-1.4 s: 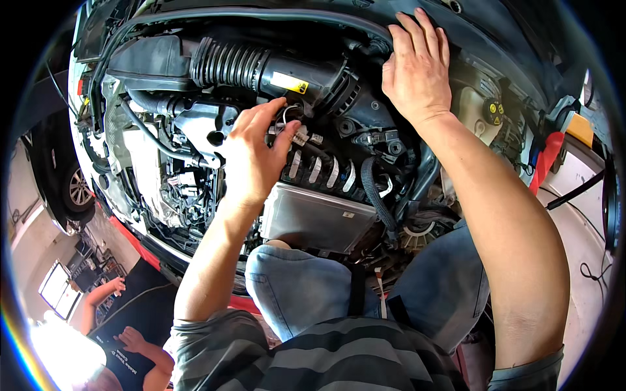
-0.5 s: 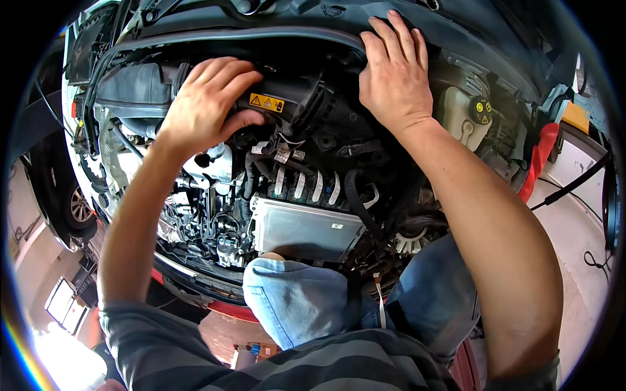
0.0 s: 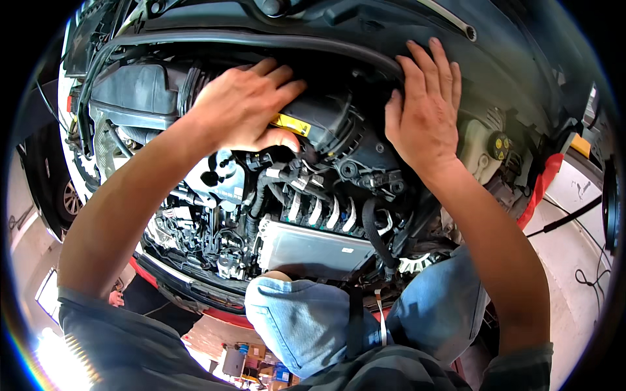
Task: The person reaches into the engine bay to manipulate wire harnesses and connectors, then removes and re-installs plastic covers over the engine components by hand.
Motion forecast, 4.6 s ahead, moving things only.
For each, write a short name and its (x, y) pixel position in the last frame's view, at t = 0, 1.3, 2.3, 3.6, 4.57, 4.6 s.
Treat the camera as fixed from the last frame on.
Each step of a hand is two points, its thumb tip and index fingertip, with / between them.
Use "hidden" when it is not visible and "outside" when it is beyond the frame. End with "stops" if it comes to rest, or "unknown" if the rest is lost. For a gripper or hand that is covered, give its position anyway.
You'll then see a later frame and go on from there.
black sleeved wire harness: (372, 227) (372, 227) (372, 227) (283, 314) (243, 266) (244, 263)
black ribbed air intake duct with yellow label: (210, 96) (211, 96) (214, 110) stops
left hand: (304, 150)/(294, 81) (280, 157)/(313, 79) (306, 189)/(278, 148) (224, 304)/(250, 256) (192, 241)/(203, 242) (198, 237)/(207, 238)
right hand: (398, 92)/(401, 58) (396, 89)/(404, 47) (400, 75)/(405, 44) (385, 72)/(389, 41) (310, 221)/(298, 187) (309, 225)/(295, 195)

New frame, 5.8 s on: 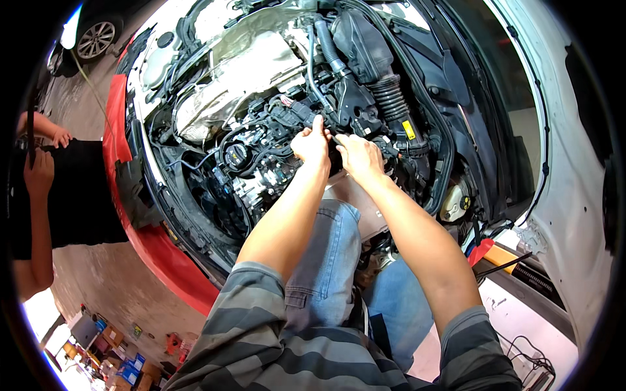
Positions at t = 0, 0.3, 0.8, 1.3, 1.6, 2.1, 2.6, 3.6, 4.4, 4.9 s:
black sleeved wire harness: (333, 138) (338, 156) (343, 217) (337, 197) (351, 198) (351, 198) hidden hidden hidden hidden
left hand: (319, 116)/(319, 127) (326, 149)/(322, 149) (280, 207)/(267, 197) (272, 187)/(269, 178) (203, 250)/(189, 250) (191, 263)/(170, 267) (193, 260)/(173, 265) (195, 261)/(173, 256) (130, 383)/(133, 383) (91, 291)/(95, 293)
right hand: (339, 146)/(339, 137) (351, 180)/(347, 165) (404, 222)/(415, 207) (423, 183)/(442, 183) (430, 185)/(444, 184) (456, 174)/(478, 175) (214, 222)/(218, 198) (203, 249)/(208, 228) (219, 276)/(229, 272) (106, 235)/(111, 229)

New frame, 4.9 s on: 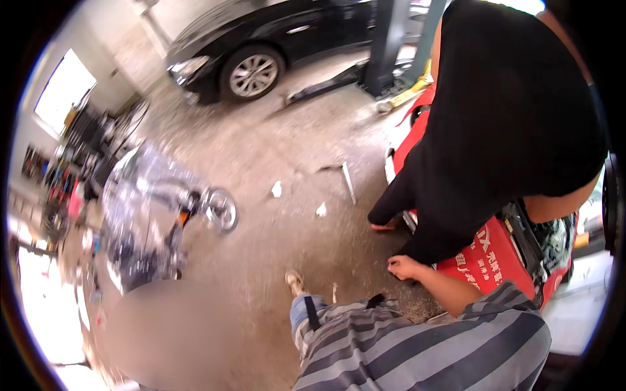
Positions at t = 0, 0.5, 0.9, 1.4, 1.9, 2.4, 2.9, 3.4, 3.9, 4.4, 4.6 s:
left hand: (267, 374)/(272, 376) (216, 117)/(220, 123) (309, 54)/(311, 58) (403, 21)/(405, 28) (454, 2)/(451, 3) (527, 98)/(530, 102) (521, 134)/(534, 142) (523, 137)/(534, 141) (522, 135)/(534, 142) (531, 139)/(529, 141) (531, 140)/(530, 140)
right hand: (386, 271)/(387, 266) (366, 289)/(368, 289) (364, 103)/(365, 105) (397, 121)/(399, 123) (451, 107)/(452, 110) (502, 114)/(507, 122) (527, 145)/(539, 142) (527, 141)/(536, 136) (527, 143)/(535, 138) (532, 148)/(537, 139) (532, 151)/(538, 142)

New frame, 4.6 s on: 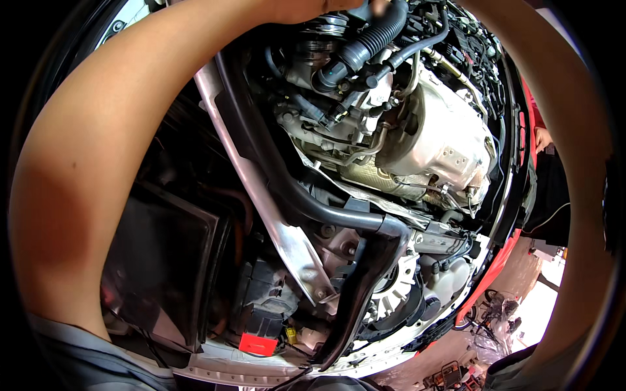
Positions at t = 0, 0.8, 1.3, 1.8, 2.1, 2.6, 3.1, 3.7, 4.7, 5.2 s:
black ribbed air intake duct with yellow label: outside outside outside outside outside outside outside outside (351, 10) (335, 22)
left hand: outside (353, 10)/outside (347, 12)/outside (359, 7)/outside (347, 10)/outside (358, 30)/outside outside outside outside outside
right hand: (378, 4)/outside (375, 7)/outside (373, 6)/outside (379, 3)/outside (355, 7)/outside (364, 12)/outside (357, 13)/outside outside outside outside

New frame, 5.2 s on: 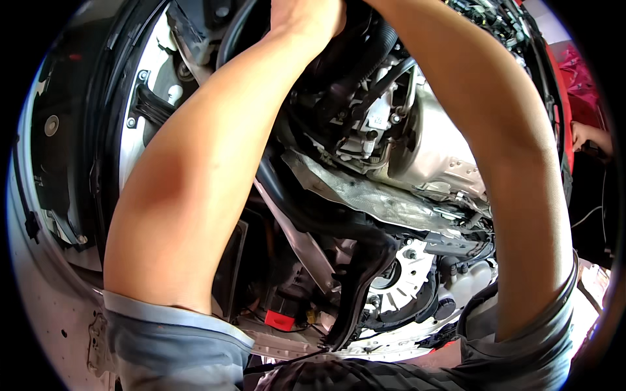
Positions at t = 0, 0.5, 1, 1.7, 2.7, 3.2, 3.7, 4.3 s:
black ribbed air intake duct with yellow label: (352, 34) (363, 36) (369, 36) hidden (349, 18) (342, 36) outside outside
left hand: outside outside outside outside (311, 0)/(308, 11) (298, 19)/(299, 25) (334, 68)/(310, 47) (379, 334)/(374, 316)
right hand: outside outside outside outside outside outside (386, 192)/(378, 159) (401, 357)/(398, 359)

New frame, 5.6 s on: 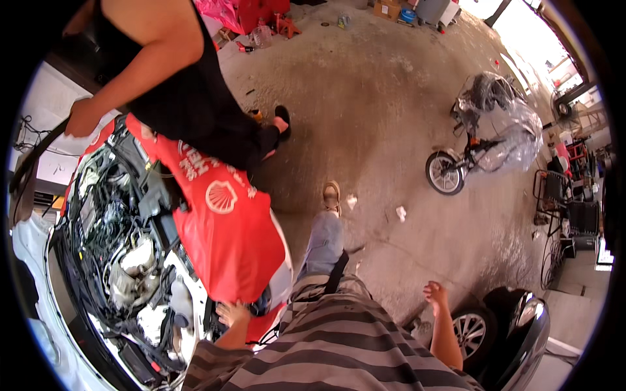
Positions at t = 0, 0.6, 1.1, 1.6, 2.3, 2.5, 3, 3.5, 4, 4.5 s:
black plastic cover panel: (159, 191) (159, 191) (159, 191) (159, 191) (159, 191) (159, 191) (159, 191) (159, 191) (171, 214) (101, 206)
left hand: (238, 300)/(221, 300) (286, 181)/(288, 193) (257, 80)/(260, 87) (207, 71)/(213, 76) (167, 100)/(171, 102) (159, 106)/(165, 107) (121, 123)/(126, 126) (135, 140)/(143, 144) (190, 205)/(194, 207) (122, 199)/(127, 200)
right hand: (430, 284)/(427, 282) (415, 154)/(414, 158) (346, 31)/(347, 33) (254, 10)/(256, 11) (136, 45)/(139, 45) (103, 77)/(103, 79) (117, 101)/(119, 101) (85, 161)/(87, 165) (78, 161)/(78, 167) (74, 196)/(74, 202)

